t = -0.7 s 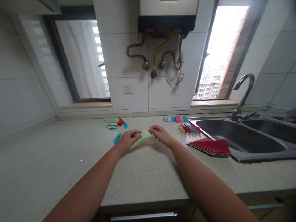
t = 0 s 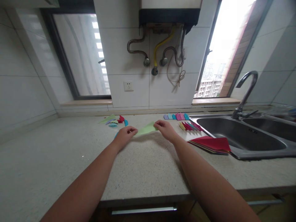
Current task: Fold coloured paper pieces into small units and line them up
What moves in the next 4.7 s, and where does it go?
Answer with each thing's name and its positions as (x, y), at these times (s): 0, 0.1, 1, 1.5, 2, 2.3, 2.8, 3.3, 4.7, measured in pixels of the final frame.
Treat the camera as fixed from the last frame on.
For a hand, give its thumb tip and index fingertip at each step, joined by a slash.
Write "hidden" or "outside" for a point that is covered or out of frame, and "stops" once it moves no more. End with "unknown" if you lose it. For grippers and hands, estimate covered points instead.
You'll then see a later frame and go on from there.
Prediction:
large light green paper airplane: (147, 129) (147, 129) (151, 125) (158, 120) (166, 124) (166, 124) (150, 133) (148, 130) (145, 128)
right hand: (155, 125)/(154, 127) (156, 124)/(155, 126) (158, 121)/(158, 122) (164, 118)/(163, 118) (166, 119)/(166, 118) (166, 119)/(166, 118) (157, 125)/(156, 125) (155, 126)/(155, 126) (154, 123)/(153, 118)

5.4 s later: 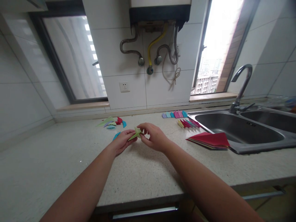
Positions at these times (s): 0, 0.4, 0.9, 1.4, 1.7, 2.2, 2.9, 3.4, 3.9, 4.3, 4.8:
left hand: (136, 134)/(137, 132) (134, 132)/(134, 127) (132, 129)/(131, 123) (134, 130)/(135, 126) (134, 129)/(136, 125) (134, 129)/(136, 124) (134, 130)/(133, 126) (134, 129)/(131, 127) (134, 130)/(132, 128) (137, 133)/(136, 126) (137, 134)/(136, 126)
right hand: (142, 136)/(137, 129) (142, 138)/(137, 132) (142, 145)/(137, 142) (143, 141)/(136, 138) (142, 138)/(137, 135) (141, 138)/(136, 134) (142, 135)/(138, 131) (143, 136)/(137, 131) (143, 136)/(138, 131) (141, 137)/(136, 131) (141, 138)/(135, 131)

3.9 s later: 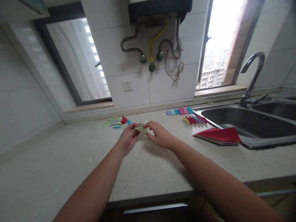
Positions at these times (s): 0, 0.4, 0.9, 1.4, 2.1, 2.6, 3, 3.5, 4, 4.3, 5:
large light green paper airplane: (142, 128) (141, 130) (143, 131) (143, 128) (139, 125) (138, 123) (138, 123) (140, 122) (141, 122) (145, 118) (148, 119)
left hand: (140, 128)/(138, 127) (143, 132)/(141, 125) (143, 132)/(142, 124) (141, 130)/(140, 123) (136, 126)/(135, 120) (132, 125)/(129, 119) (133, 124)/(130, 117) (136, 126)/(134, 117) (138, 127)/(136, 119) (137, 125)/(136, 121) (137, 124)/(137, 124)
right hand: (149, 134)/(143, 129) (147, 135)/(141, 130) (147, 136)/(141, 130) (147, 137)/(142, 128) (151, 131)/(145, 127) (153, 129)/(147, 125) (149, 130)/(145, 124) (151, 125)/(147, 122) (150, 127)/(146, 123) (153, 121)/(151, 122) (154, 121)/(153, 121)

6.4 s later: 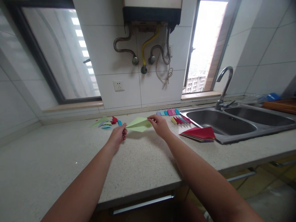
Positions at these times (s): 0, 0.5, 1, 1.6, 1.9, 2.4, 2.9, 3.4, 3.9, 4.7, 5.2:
large light green paper airplane: (140, 125) (174, 117) (200, 125) (200, 131) stops
small blue folded paper boat: hidden (112, 137) (112, 137) (112, 137) (112, 137) (112, 137) (112, 137) (112, 137) (116, 135) (132, 132) (132, 129)
left hand: (127, 124)/(127, 129) (133, 130)/(135, 133) (136, 138)/(137, 139) (136, 139)/(137, 141) (135, 137)/(137, 139) (135, 136)/(137, 138) (130, 132)/(131, 133) (112, 130)/(110, 132) (118, 136)/(116, 134) (133, 132)/(135, 130) (127, 125)/(132, 130)
right hand: (149, 120)/(147, 120) (185, 109)/(183, 109) (209, 117)/(209, 118) unknown

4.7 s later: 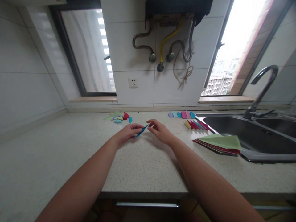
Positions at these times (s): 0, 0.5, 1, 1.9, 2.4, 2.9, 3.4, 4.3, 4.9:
small blue folded paper boat: (142, 130) (143, 127) (147, 120) (151, 116) (142, 125) (145, 131) (146, 132) (147, 128) (148, 126)
left hand: (143, 130)/(144, 128) (138, 122)/(142, 128) (142, 133)/(143, 135) (143, 134)/(143, 137) (142, 126)/(142, 125) (145, 132)/(145, 132) (146, 131)/(145, 130) (145, 128)/(144, 127) (146, 128)/(149, 127)
right hand: (149, 128)/(147, 123) (149, 127)/(147, 127) (155, 121)/(152, 119) (158, 118)/(156, 115) (150, 128)/(147, 128) (148, 131)/(147, 130) (147, 132)/(147, 132) (149, 127)/(148, 129) (151, 126)/(150, 127)

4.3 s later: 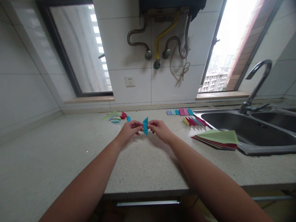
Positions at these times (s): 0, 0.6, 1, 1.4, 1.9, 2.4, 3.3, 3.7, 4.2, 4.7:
left hand: (143, 127)/(142, 126) (145, 127)/(147, 126) (147, 130)/(148, 126) (145, 128)/(143, 126) (144, 126)/(143, 126) (144, 125)/(144, 124) (145, 127)/(145, 126) (145, 125)/(145, 125) (145, 128)/(146, 127) (145, 126)/(145, 125)

